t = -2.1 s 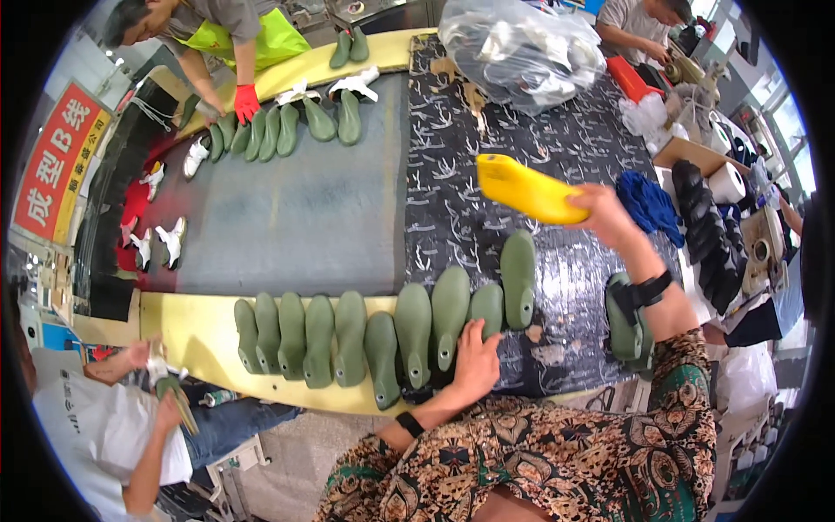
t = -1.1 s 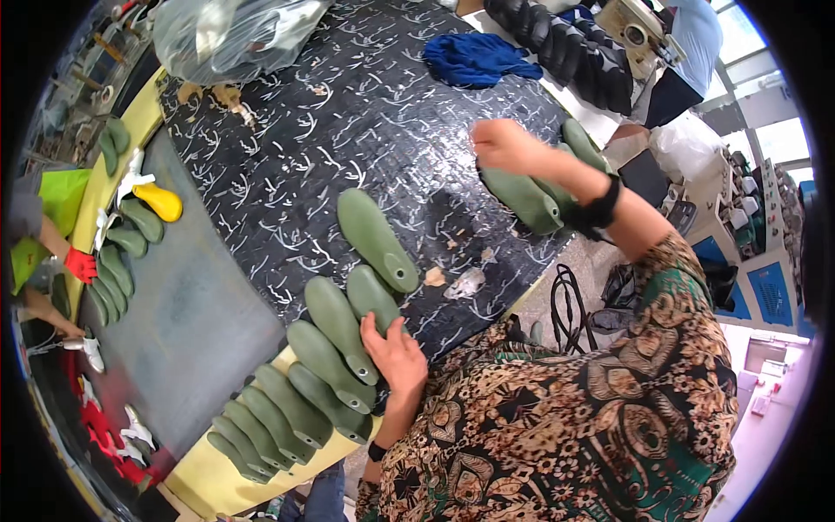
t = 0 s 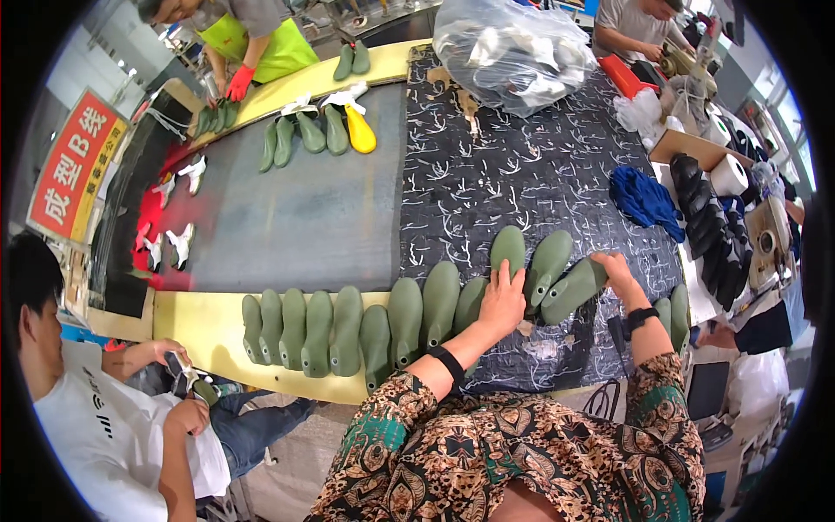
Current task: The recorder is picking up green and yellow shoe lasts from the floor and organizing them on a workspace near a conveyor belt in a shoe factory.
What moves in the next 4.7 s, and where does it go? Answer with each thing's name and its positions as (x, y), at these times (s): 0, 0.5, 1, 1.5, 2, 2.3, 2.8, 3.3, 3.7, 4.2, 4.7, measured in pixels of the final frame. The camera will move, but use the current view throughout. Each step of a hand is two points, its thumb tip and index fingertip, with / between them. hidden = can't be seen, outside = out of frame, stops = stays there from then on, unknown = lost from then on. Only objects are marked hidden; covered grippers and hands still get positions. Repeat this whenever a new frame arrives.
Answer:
green shoe last: (574, 290) (512, 166) (387, 125) (364, 123) (364, 123) (364, 123) (364, 123) (364, 123) (364, 123) hidden hidden
green shoe last: (663, 320) (663, 320) (663, 320) (663, 320) (636, 278) (527, 146) (403, 103) (394, 63) (394, 63) (394, 63) hidden
left hand: (519, 296)/(518, 268) (507, 346)/(513, 305) (501, 352)/(515, 324) (488, 343)/(501, 309) (488, 346)/(492, 312) (465, 345)/(465, 310) (406, 317)/(403, 285) (381, 304)/(384, 287) (391, 301)/(391, 282) (482, 310)/(475, 277) (494, 329)/(487, 300)
right hand: (594, 255)/(597, 258) (547, 182)/(540, 187) (388, 166)/(380, 163) (663, 263)/(674, 260) (626, 273)/(648, 251) (573, 131)/(578, 137) (435, 116)/(434, 119) (402, 93)/(399, 99) (487, 156)/(485, 161) (548, 269)/(565, 238) (510, 277)/(524, 266)

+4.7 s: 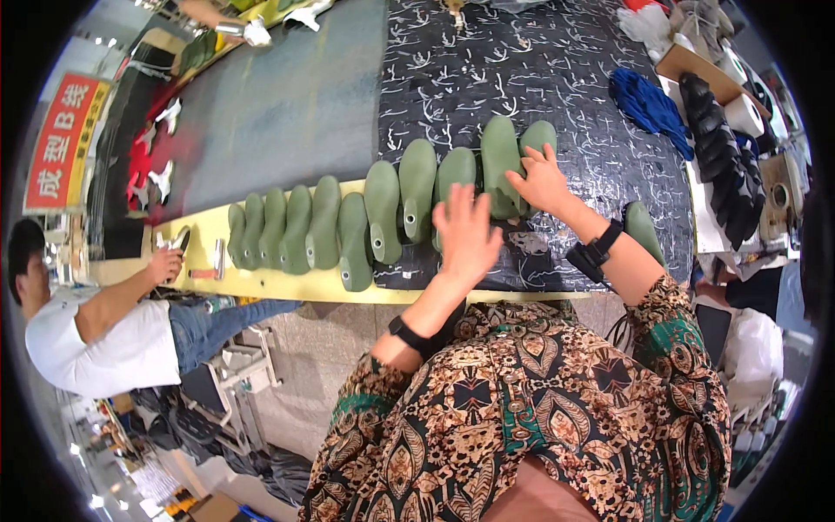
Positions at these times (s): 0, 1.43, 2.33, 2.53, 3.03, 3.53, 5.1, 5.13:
green shoe last: (642, 231) (642, 231) (642, 231) (642, 231) (642, 231) (642, 231) (559, 201) (547, 199)
green shoe last: (296, 228) (296, 228) (265, 232) (265, 225) (268, 233) (268, 233) hidden hidden
green shoe last: (324, 222) (302, 218) (293, 232) (292, 227) (292, 237) (292, 237) hidden hidden
green shoe last: (354, 240) (334, 225) (328, 241) stops
green shoe last: (382, 209) (382, 209) (382, 209) (382, 209) (389, 193) (353, 211) hidden hidden
green shoe last: (416, 187) (416, 187) (416, 187) (416, 187) (425, 180) (384, 204) hidden hidden
left hand: (492, 232)/(481, 198) (347, 248)/(327, 240) (293, 254)/(283, 255) (299, 245)/(285, 241) (451, 217)/(421, 202) (384, 228)/(370, 232) (447, 209)/(438, 188) (449, 210)/(439, 188)
right hand: (509, 175)/(525, 165) (509, 180)/(533, 177) (510, 180)/(530, 172) (509, 181)/(534, 178) (507, 179)/(531, 177) (496, 189)/(518, 185) (540, 205)/(553, 206) (525, 200)/(544, 198)

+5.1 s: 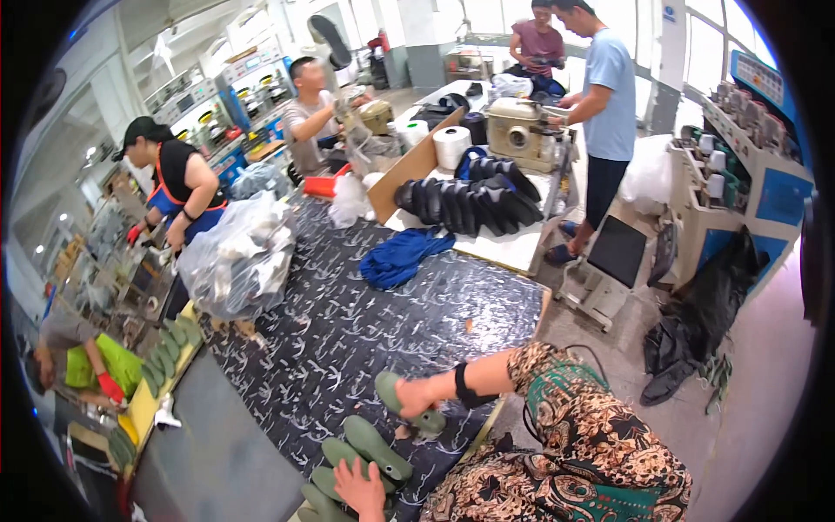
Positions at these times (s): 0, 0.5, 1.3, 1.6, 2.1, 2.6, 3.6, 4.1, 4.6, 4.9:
green shoe last: (408, 402) (381, 430) (381, 430) (381, 430) (381, 430) hidden hidden hidden hidden hidden
left hand: (372, 467)/(353, 461) (372, 482)/(346, 469) (374, 496)/(357, 483) (373, 493)/(357, 481) outside (608, 448)/(609, 447) (570, 484)/(569, 483) (537, 501)/(538, 490) (532, 501)/(529, 492) (545, 488)/(541, 484)
right hand: (403, 413)/(414, 396) (392, 413)/(386, 399) (404, 415)/(388, 399) (409, 415)/(389, 403) (397, 382)/(378, 373) (449, 476)/(448, 473) (537, 515)/(534, 516) outside outside outside

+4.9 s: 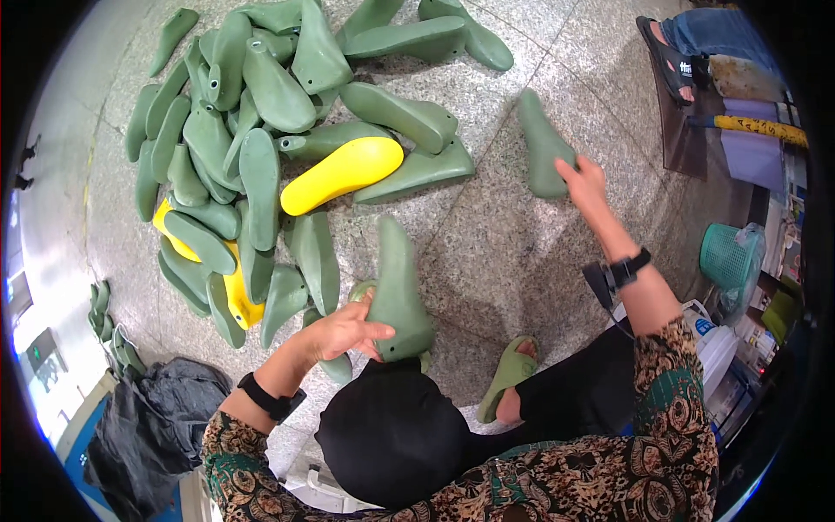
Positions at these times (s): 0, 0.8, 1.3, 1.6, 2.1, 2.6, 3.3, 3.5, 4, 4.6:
green shoe last: (398, 290) (546, 172) stops
green shoe last: (544, 146) (557, 188) stops
green shoe last: (420, 172) (428, 168) (421, 213) (422, 237) (409, 255) (403, 254) stops
green shoe last: (398, 115) (398, 115) (386, 108) (466, 129) (450, 117) (444, 98) stops
yellow shoe last: (342, 174) (342, 174) (342, 174) (342, 174) (342, 174) (336, 176) (489, 194) (478, 198) (444, 172) (444, 172)
yellow shoe last: (241, 290) (241, 290) (241, 290) (241, 290) (241, 290) (241, 290) (241, 290) (239, 283) (275, 313) (511, 173)
left hand: (393, 325)/(397, 321) (455, 187)/(448, 160) (409, 236)/(421, 197) (415, 263)/(419, 217) (393, 277)/(414, 249) (435, 279)/(448, 261) (254, 294)/(234, 289) (246, 294)/(236, 295) (274, 337)/(267, 330) (252, 215)/(242, 207)
right hand: (554, 163)/(562, 166) (549, 155)/(555, 157) (414, 140)/(422, 104) (467, 150)/(496, 124) (445, 134)/(474, 104) (351, 187)/(336, 163) (500, 217)/(467, 180) (483, 229)/(440, 195) (490, 210)/(485, 208) (509, 201)/(507, 161)

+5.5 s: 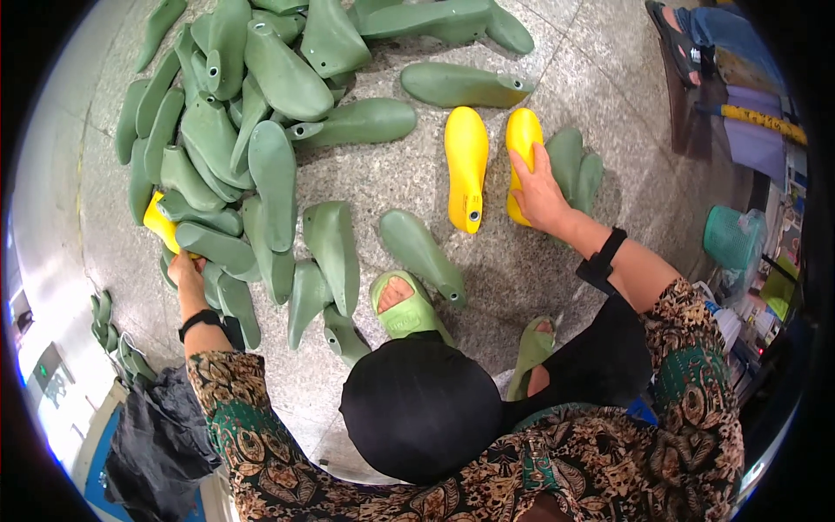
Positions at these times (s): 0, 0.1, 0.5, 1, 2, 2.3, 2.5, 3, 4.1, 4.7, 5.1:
green shoe last: (420, 254) (420, 254) (420, 254) (420, 254) (420, 251) (418, 226) (410, 202) (441, 182) stops
yellow shoe last: (466, 167) (466, 167) (466, 167) (466, 167) (466, 167) (462, 179) (464, 200) (458, 221) stops
yellow shoe last: (524, 162) (527, 172) (530, 170) (547, 174) (559, 170) stops
yellow shoe last: (162, 222) (163, 219) (175, 264) (483, 210) (525, 173) stops
green shoe last: (331, 252) (331, 252) (331, 252) (331, 252) (331, 252) (331, 252) (331, 252) (334, 251) (371, 216) (362, 215) (357, 214)
left hand: (188, 245)/(186, 244) (181, 247)/(182, 251) (170, 283)/(174, 284) (433, 220)/(425, 196) (462, 291)/(414, 245) (444, 266)/(403, 224) (436, 241)/(402, 207) (339, 261)/(313, 251) (379, 274)/(385, 247) (314, 326)/(293, 306) (305, 228)/(262, 207)
right hand: (522, 197)/(515, 157) (520, 204)/(512, 164) (531, 199)/(525, 164) (542, 192)/(540, 164) (487, 208)/(496, 166) (457, 195)/(466, 155) (451, 215)/(462, 178) (502, 184)/(489, 185) (418, 249)/(401, 214) unknown

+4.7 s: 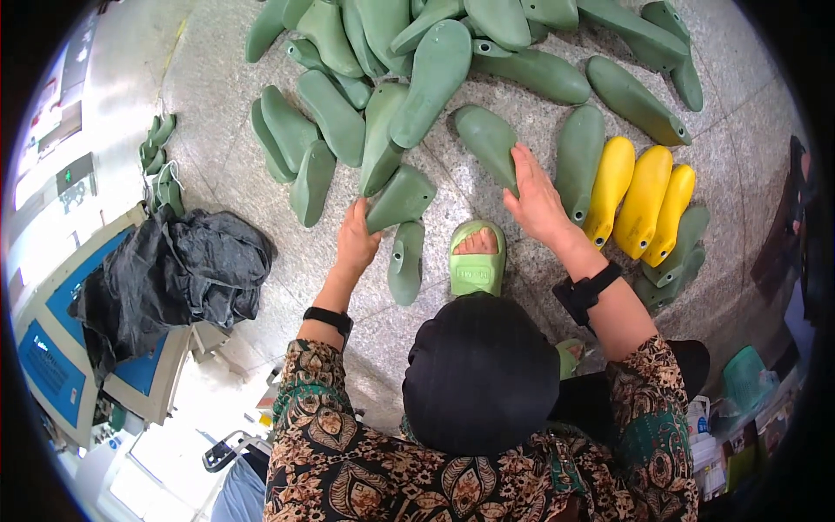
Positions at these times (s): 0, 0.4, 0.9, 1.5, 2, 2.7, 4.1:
green shoe last: (578, 161) (578, 161) (578, 161) (578, 161) (591, 146) (596, 276) outside
yellow shoe last: (608, 189) (608, 189) (608, 189) (608, 189) (654, 167) (663, 296) outside
green shoe last: (492, 147) (486, 144) (525, 140) (517, 144) (524, 135) (502, 195) outside
green shoe last: (432, 81) (432, 81) (470, 161) (489, 132) (502, 114) (502, 171) outside
left hand: (380, 230)/(369, 202) (428, 131)/(395, 91) (451, 162)/(470, 164) (517, 206)/(489, 178) (526, 178)/(490, 167) (495, 207)/(460, 188) outside

